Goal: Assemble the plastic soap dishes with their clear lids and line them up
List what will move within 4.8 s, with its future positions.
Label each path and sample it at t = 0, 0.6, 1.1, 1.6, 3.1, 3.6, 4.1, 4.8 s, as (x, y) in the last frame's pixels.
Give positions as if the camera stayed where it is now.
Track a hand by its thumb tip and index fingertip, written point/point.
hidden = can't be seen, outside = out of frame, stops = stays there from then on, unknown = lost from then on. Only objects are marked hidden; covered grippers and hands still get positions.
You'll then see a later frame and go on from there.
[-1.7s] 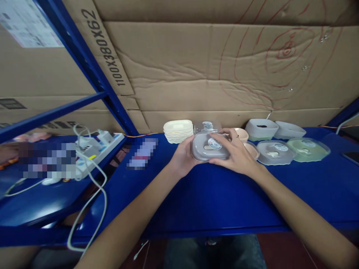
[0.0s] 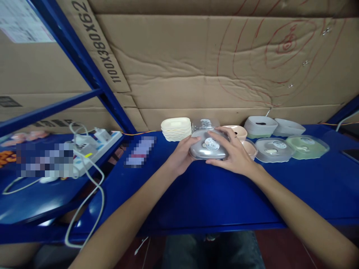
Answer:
grey soap dish: (209, 146) (204, 152) (207, 154) (207, 154) (206, 157) stops
clear lid with sticker: (209, 143) (205, 149) (208, 151) (207, 151) (206, 154) stops
cream soap dish base: (176, 123) (176, 123) (176, 123) (176, 123) (176, 123) (177, 122) (177, 121) (171, 104)
pink slotted soap dish: (237, 132) (237, 132) (237, 132) (237, 132) (237, 132) (229, 133) (230, 128) (232, 121)
left hand: (203, 136)/(206, 135) (200, 141)/(201, 143) (199, 146)/(194, 153) (199, 147)/(197, 150) (171, 127)/(171, 124) (168, 129)/(168, 127) (169, 128)/(169, 127) (163, 116)/(159, 118)
right hand: (206, 163)/(206, 132) (226, 136)/(219, 140) (221, 139)/(222, 148) (221, 138)/(223, 148) (222, 133)/(221, 135) (219, 127)/(219, 122) unknown

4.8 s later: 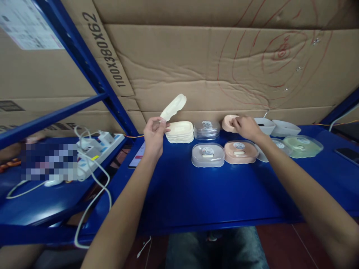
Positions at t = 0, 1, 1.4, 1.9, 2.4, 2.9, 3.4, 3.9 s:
cream soap dish base: (173, 108) (205, 138) (201, 139) hidden hidden hidden hidden hidden
pink slotted soap dish: (232, 123) (220, 137) (217, 139) (211, 137) (180, 123) (181, 128) (184, 128) (203, 137)
clear lid with sticker: (207, 127) (207, 127) (207, 127) (207, 127) (207, 127) (207, 127) (216, 122) (226, 124)
left hand: (167, 119)/(162, 121) (216, 149)/(212, 132) (215, 145)/(209, 134) (205, 139)/(202, 129) (178, 127)/(174, 119) (177, 128)/(174, 123) (171, 125)/(178, 120) (190, 128)/(197, 126)
right hand: (233, 120)/(234, 128) (218, 139)/(217, 143) (211, 145)/(214, 146) (223, 139)/(222, 130) (222, 133)/(222, 125) (205, 134)/(206, 120) (214, 123)/(217, 113) (224, 137)/(228, 116)

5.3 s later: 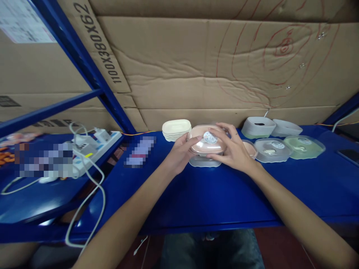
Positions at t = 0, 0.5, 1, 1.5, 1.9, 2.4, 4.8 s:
pink slotted soap dish: (208, 142) (207, 138) (198, 139) (168, 148) (169, 155) (170, 157) (172, 157)
clear lid with sticker: (208, 138) (208, 136) (199, 136) (169, 144) (169, 152) (170, 154) (172, 154)
left hand: (203, 136)/(205, 131) (201, 136)/(201, 128) (195, 132)/(191, 125) (171, 135)/(169, 136) (168, 143)/(164, 147) (169, 144)/(166, 150) (173, 133)/(173, 136)
right hand: (207, 156)/(207, 130) (220, 133)/(218, 125) (214, 139)/(212, 129) (207, 164)/(202, 149) (207, 164)/(204, 150) (206, 164)/(202, 148) (243, 125)/(249, 115)

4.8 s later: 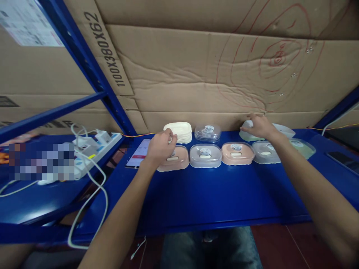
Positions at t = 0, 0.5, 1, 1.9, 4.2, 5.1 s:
cream soap dish base: (178, 129) (178, 129) (177, 127) (172, 130) (212, 143) hidden
grey slotted soap dish: (254, 127) (255, 125) (256, 123) (238, 122) (211, 143) (178, 126)
left hand: (174, 135)/(174, 138) (173, 137)/(171, 131) (172, 134)/(168, 127) (162, 127)/(157, 122) (202, 143)/(199, 145) (169, 125)/(172, 119)

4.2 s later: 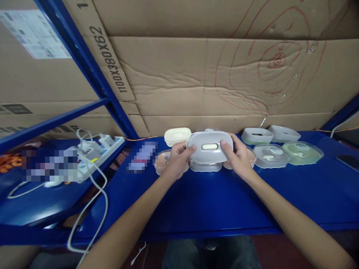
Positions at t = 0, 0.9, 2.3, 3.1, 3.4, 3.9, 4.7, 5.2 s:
grey slotted soap dish: (209, 146) (174, 130) (202, 151) (198, 146) (199, 145) (200, 144) (163, 188) (169, 185)
clear lid with sticker: hidden (208, 134) (204, 148) (200, 143) (200, 142) (201, 141) (163, 184) (168, 181)
left hand: (200, 147)/(198, 148) (168, 129)/(172, 123) (188, 131)/(204, 140) (195, 139)/(196, 135) (195, 140)/(195, 135) (195, 138)/(194, 135) (152, 177)/(154, 174) (172, 189)/(167, 167)
right hand: (221, 140)/(219, 136) (204, 140)/(205, 127) (204, 164)/(205, 141) (213, 143)/(214, 130) (213, 142)/(213, 133) (213, 141)/(213, 132) (220, 136)/(218, 141) (220, 136)/(219, 143)

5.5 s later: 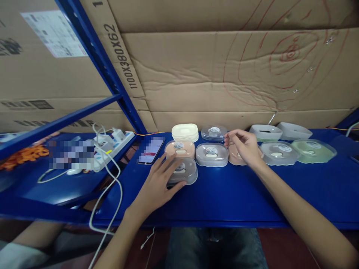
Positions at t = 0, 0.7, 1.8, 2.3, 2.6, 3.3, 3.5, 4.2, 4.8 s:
cream soap dish base: (185, 130) (186, 130) (182, 131) (187, 120) (194, 122) (201, 135) (217, 129) hidden hidden
grey slotted soap dish: (266, 132) (266, 132) (263, 131) (261, 133) (264, 122) (218, 127) (216, 129) (187, 122) (185, 125)
left hand: (184, 181)/(184, 161) (186, 129)/(184, 125) (173, 128)/(172, 127) (178, 121)/(176, 116) (189, 127)/(187, 112) (200, 125)/(212, 120) (207, 127)/(213, 122) (185, 128)/(181, 116) (181, 125)/(180, 121)
right hand: (228, 131)/(227, 139) (231, 133)/(229, 138) (257, 134)/(260, 130) (257, 136)/(257, 132) (259, 126)/(259, 123) (215, 147)/(213, 134) (213, 150)/(209, 137) (227, 133)/(225, 125) (213, 136)/(216, 123)

